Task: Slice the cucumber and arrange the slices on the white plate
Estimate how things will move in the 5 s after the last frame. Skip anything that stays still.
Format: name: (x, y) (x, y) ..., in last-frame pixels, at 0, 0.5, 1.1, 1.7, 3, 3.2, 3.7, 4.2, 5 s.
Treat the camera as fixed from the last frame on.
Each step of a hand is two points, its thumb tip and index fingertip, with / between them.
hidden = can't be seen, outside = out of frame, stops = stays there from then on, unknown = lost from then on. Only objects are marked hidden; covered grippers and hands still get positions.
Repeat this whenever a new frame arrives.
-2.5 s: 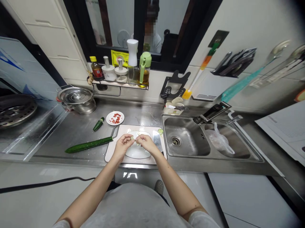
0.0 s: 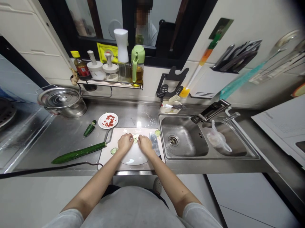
thin cucumber slice: hidden hidden hidden hidden (135, 152) (135, 151) (137, 149) (137, 151) (137, 142)
left hand: (132, 139)/(132, 138) (132, 138)/(133, 137) (117, 151)/(117, 149) (112, 154)/(112, 150) (135, 154)/(133, 151) (136, 154)/(134, 152) (137, 151)/(136, 149) (137, 151)/(136, 148) (139, 145)/(137, 136)
right hand: (139, 140)/(139, 139) (139, 141)/(139, 141) (145, 152)/(144, 154) (144, 154)/(143, 157) (136, 152)/(136, 153) (137, 152)/(137, 153) (138, 149)/(139, 151) (136, 149)/(138, 151) (139, 140)/(140, 142)

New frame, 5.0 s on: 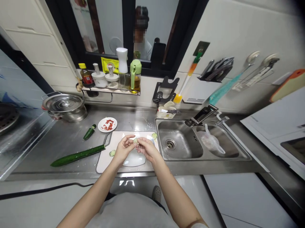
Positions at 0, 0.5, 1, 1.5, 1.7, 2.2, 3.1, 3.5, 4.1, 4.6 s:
thin cucumber slice: (135, 141) (136, 140) (137, 140) (139, 140) (140, 145) (142, 150) (141, 148) stops
left hand: (137, 143)/(135, 136) (135, 139)/(133, 138) (135, 139)/(135, 140) (139, 140)/(137, 141) (141, 146)/(138, 146) (142, 151)/(140, 149) (140, 147)/(141, 147) stops
right hand: (137, 139)/(137, 141) (138, 138)/(138, 141) (139, 140)/(138, 140) (140, 142)/(140, 144) (141, 146)/(141, 150) (142, 151)/(143, 155) (141, 152)/(142, 153) stops

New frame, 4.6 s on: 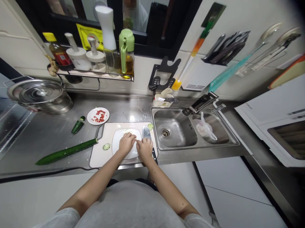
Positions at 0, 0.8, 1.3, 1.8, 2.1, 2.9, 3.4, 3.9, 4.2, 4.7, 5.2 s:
thin cucumber slice: hidden hidden hidden hidden (107, 145) (110, 144) (122, 147) (124, 146) (125, 146) (128, 147) (129, 146)
left hand: (135, 138)/(136, 138) (135, 139)/(136, 139) (132, 136)/(132, 135) (104, 145)/(104, 143) (106, 147)/(104, 145) (109, 143)/(108, 143) (121, 146)/(121, 141) (123, 148)/(124, 142) (124, 148)/(125, 142) (127, 147)/(127, 141) (128, 146)/(126, 139)
right hand: (137, 143)/(137, 142) (138, 143)/(138, 143) (143, 141)/(142, 139) (143, 144)/(141, 142) (144, 144)/(142, 143) (137, 144)/(134, 142) (122, 145)/(124, 146) (125, 145)/(126, 147) (126, 145)/(127, 146) (129, 145)/(130, 147) (130, 144)/(130, 146)

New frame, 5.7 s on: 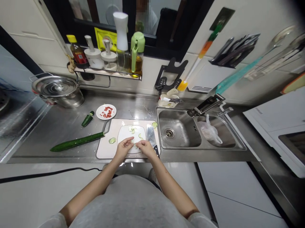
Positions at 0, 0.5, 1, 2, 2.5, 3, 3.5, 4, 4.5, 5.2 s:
thin cucumber slice: (135, 144) (140, 138) stops
left hand: (134, 143)/(134, 138) (138, 140)/(140, 137) (139, 138)/(141, 137) (141, 136)/(140, 136) (141, 135)/(139, 136) (130, 141)/(130, 141) (114, 144)/(114, 143) (109, 141)/(108, 139) (112, 140)/(112, 139) (111, 138)/(113, 137)
right hand: (136, 143)/(138, 146) (142, 138)/(143, 139) (144, 136)/(144, 136) (145, 136)/(146, 136) (144, 137)/(146, 136) (148, 137)/(148, 139) (148, 141)/(148, 143) (146, 142)/(146, 144) (145, 144)/(145, 146) (140, 142)/(139, 144)

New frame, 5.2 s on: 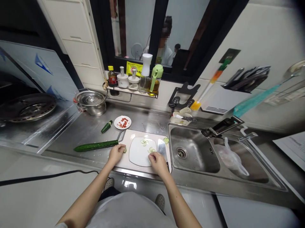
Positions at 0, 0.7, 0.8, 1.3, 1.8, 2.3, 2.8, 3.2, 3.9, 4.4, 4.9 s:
thin cucumber slice: (124, 150) (122, 150) (122, 150) (123, 149) (133, 147) (143, 142) (144, 142) (144, 146) (142, 157) (141, 160) (141, 161)
left hand: (124, 147)/(125, 147) (120, 150)/(122, 148) (120, 150)/(122, 148) (121, 147)/(121, 145) (133, 144)/(133, 141) (143, 142)/(141, 138) (144, 144)/(142, 140) (143, 145)/(142, 143) (141, 156)/(142, 154) (138, 158)/(141, 158) (140, 158)/(141, 158)
right hand: (150, 155)/(149, 158) (126, 149)/(123, 149) (126, 150)/(124, 150) (128, 146)/(124, 146) (134, 147)/(136, 147) (146, 141)/(146, 142) (145, 141)/(144, 144) (145, 145)/(145, 147) (141, 158)/(145, 160) (143, 160)/(143, 160) (143, 163)/(142, 162)

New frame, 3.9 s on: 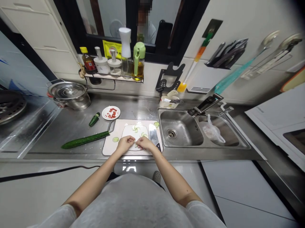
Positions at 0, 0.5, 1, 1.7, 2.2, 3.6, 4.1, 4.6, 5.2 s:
thin cucumber slice: (115, 139) (115, 139) (115, 139) (115, 139) (115, 139) (116, 139) (121, 138) (130, 133) (132, 134)
left hand: (134, 142)/(135, 140) (132, 144)/(134, 143) (133, 144)/(134, 143) (133, 143)/(134, 143) (133, 143)/(134, 143) (114, 140)/(114, 139) (121, 135)/(120, 133) (129, 133)/(129, 131) (130, 133)/(130, 133)
right hand: (135, 143)/(138, 145) (136, 145)/(136, 145) (137, 147)/(136, 147) (137, 148)/(137, 148) (136, 148)/(136, 148) (144, 144)/(142, 143) (137, 137)/(135, 135) (132, 131)/(132, 133) (133, 132)/(133, 134)

